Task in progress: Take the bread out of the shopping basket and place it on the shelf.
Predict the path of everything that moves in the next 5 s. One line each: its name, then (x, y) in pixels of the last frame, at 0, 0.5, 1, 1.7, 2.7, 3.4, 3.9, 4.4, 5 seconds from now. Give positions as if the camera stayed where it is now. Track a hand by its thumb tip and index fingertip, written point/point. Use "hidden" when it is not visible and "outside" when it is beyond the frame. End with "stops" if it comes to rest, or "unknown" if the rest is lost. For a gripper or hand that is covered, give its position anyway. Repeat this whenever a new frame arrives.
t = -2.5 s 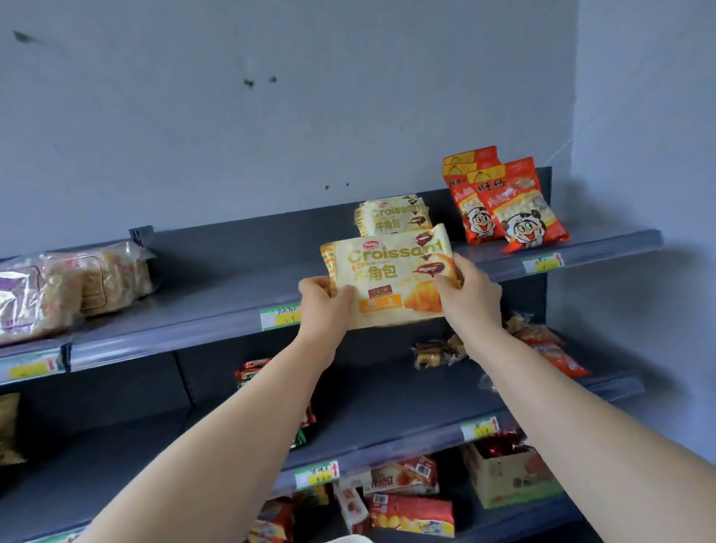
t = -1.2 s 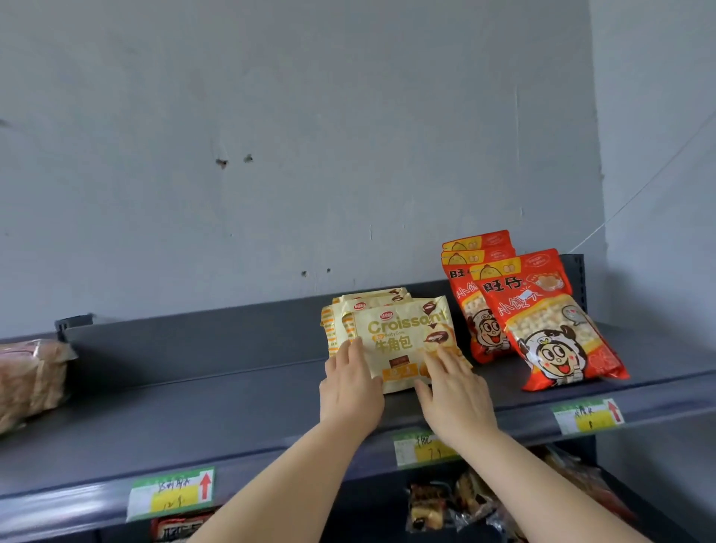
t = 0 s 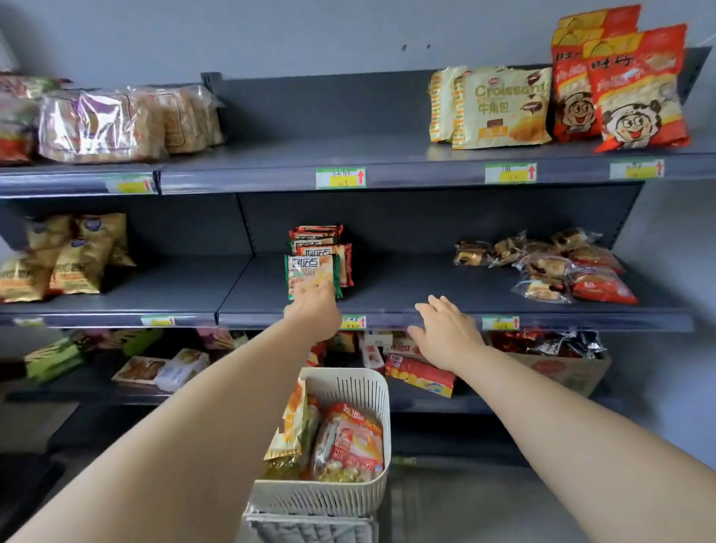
cream croissant packet: (289, 421) (289, 421) (267, 403) (279, 392) (408, 363) (479, 169) (490, 94) (485, 107) (484, 107)
left hand: (325, 310)/(329, 293) (248, 419)/(239, 411) (252, 410)/(250, 404) (260, 393)/(264, 392) (366, 351)/(356, 360) (432, 170)/(427, 165) (451, 100)/(445, 91) (452, 117)/(424, 96) (432, 154)/(433, 113)
right hand: (410, 322)/(418, 299) (346, 388)/(353, 371) (310, 386)/(319, 374) (316, 392)/(325, 382) (443, 377)/(462, 367) (517, 195)/(538, 184) (525, 116)/(549, 85) (509, 137)/(528, 99) (488, 166)/(506, 132)

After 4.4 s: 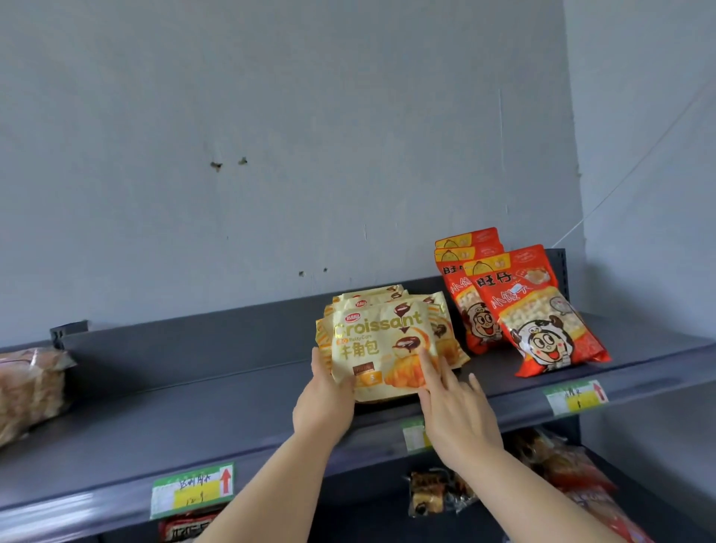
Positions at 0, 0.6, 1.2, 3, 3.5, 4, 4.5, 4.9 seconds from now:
left hand: (346, 365)/(312, 341) (325, 431)/(317, 375) outside outside outside outside outside outside
right hand: (419, 384)/(427, 339) (402, 438)/(413, 384) outside outside outside outside outside outside

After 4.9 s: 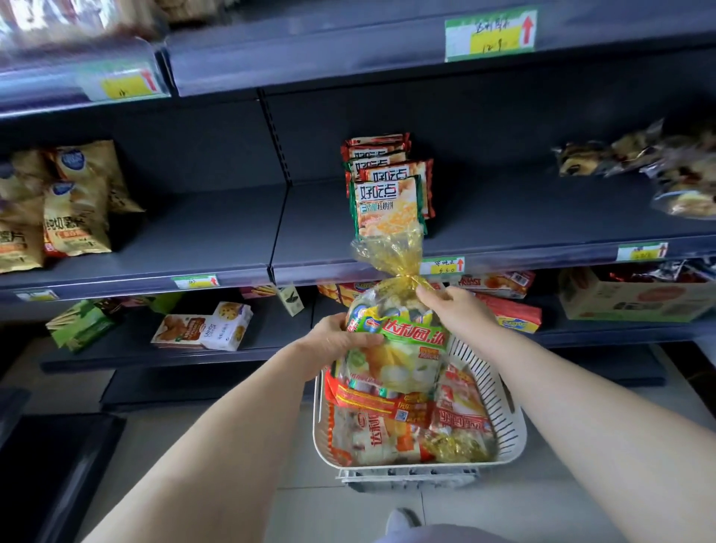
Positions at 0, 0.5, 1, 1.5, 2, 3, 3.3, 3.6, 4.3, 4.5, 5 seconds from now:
green-label pie bag with gold top: (389, 353) (401, 330) (509, 342) (506, 339) (523, 258) outside outside outside outside stops
left hand: (384, 340)/(371, 328) (413, 320)/(389, 327) (447, 336)/(425, 349) (472, 371)/(461, 372) (486, 316)/(470, 293) outside outside outside outside (450, 18)/outside (448, 296)/(452, 236)
right hand: (419, 284)/(430, 307) (438, 339)/(441, 304) (562, 393)/(545, 371) (594, 381)/(576, 366) (619, 299)/(625, 252) outside outside outside outside (568, 15)/outside (586, 271)/(572, 223)

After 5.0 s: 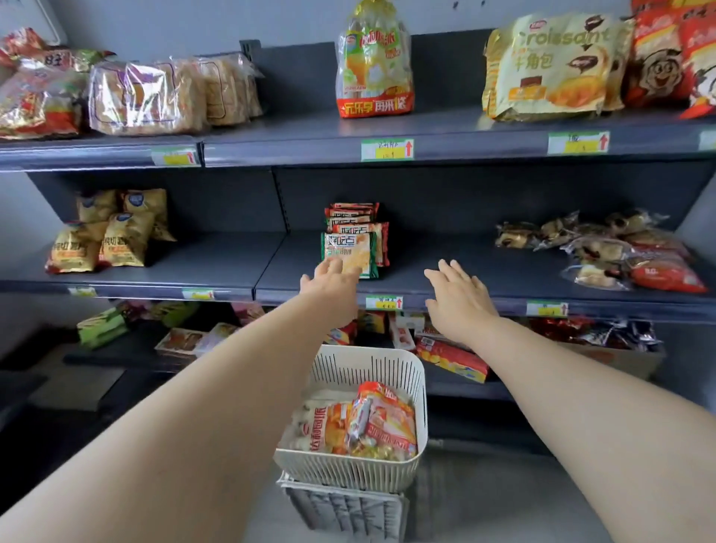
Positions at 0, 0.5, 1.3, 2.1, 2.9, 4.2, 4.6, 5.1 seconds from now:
pink-label pie bag with gold top: (383, 421) (383, 421) (378, 408) (373, 401) (343, 407) (379, 318) (377, 221) (372, 59)
left hand: (343, 303)/(355, 266) (346, 401)/(336, 388) (360, 419)/(349, 428) (362, 407)/(354, 406) (350, 374)/(358, 357) (329, 305)/(340, 323) (322, 213)/(336, 229) (327, 50)/(314, 69)
right hand: (430, 294)/(429, 264) (419, 386)/(417, 359) (402, 398)/(398, 383) (402, 408)/(401, 399) (367, 422)/(379, 377) (411, 327)/(436, 305) (421, 240)/(434, 203) (401, 84)/(426, 45)

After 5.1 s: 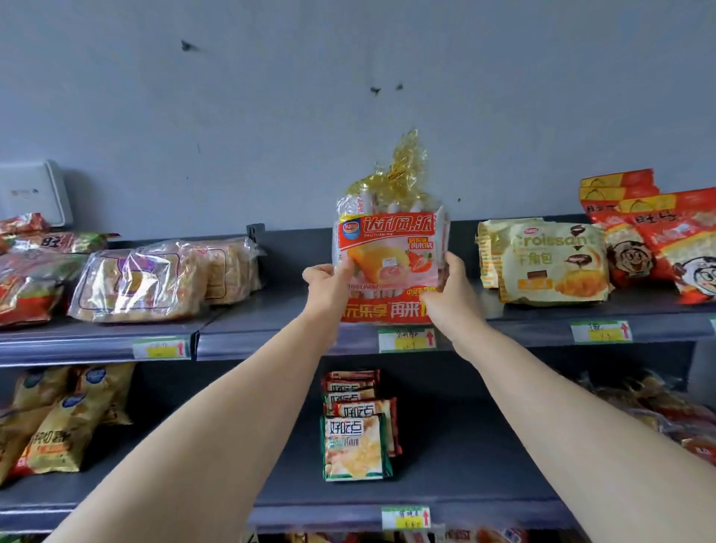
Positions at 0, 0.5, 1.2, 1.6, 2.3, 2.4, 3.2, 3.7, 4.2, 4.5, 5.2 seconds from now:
pink-label pie bag with gold top: (389, 260) (371, 257) stops
left hand: (349, 256)/(332, 268) (351, 285)/(331, 265) (348, 278)/(348, 266) (384, 319)/(380, 302) outside/(343, 516) outside outside outside outside outside outside
right hand: (423, 283)/(442, 250) (397, 292)/(413, 247) (388, 297)/(401, 272) (413, 344)/(422, 309) outside/(453, 499) outside/(452, 541) outside outside outside outside outside

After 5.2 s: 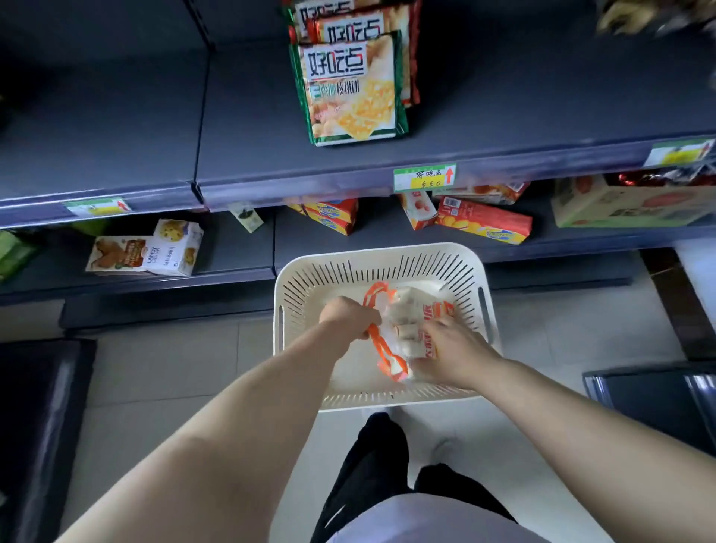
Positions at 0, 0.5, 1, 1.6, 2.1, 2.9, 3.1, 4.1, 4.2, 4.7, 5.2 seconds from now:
orange-label pie bag with orange-rimmed top: (414, 333) (444, 334) (441, 330) (466, 313) (485, 289) (232, 226) (211, 204) hidden hidden hidden hidden
left hand: (377, 322)/(376, 326) (441, 255)/(447, 276) (435, 289)/(418, 256) (397, 169)/(407, 234) (511, 286)/(466, 259) (114, 326)/(166, 230) (71, 305)/(120, 209) unknown
right hand: (405, 362)/(416, 330) (479, 286)/(467, 293) (501, 225)/(487, 231) (500, 311)/(524, 278) (532, 235)/(540, 228) (379, 229)/(357, 247) (364, 241)/(351, 222) unknown

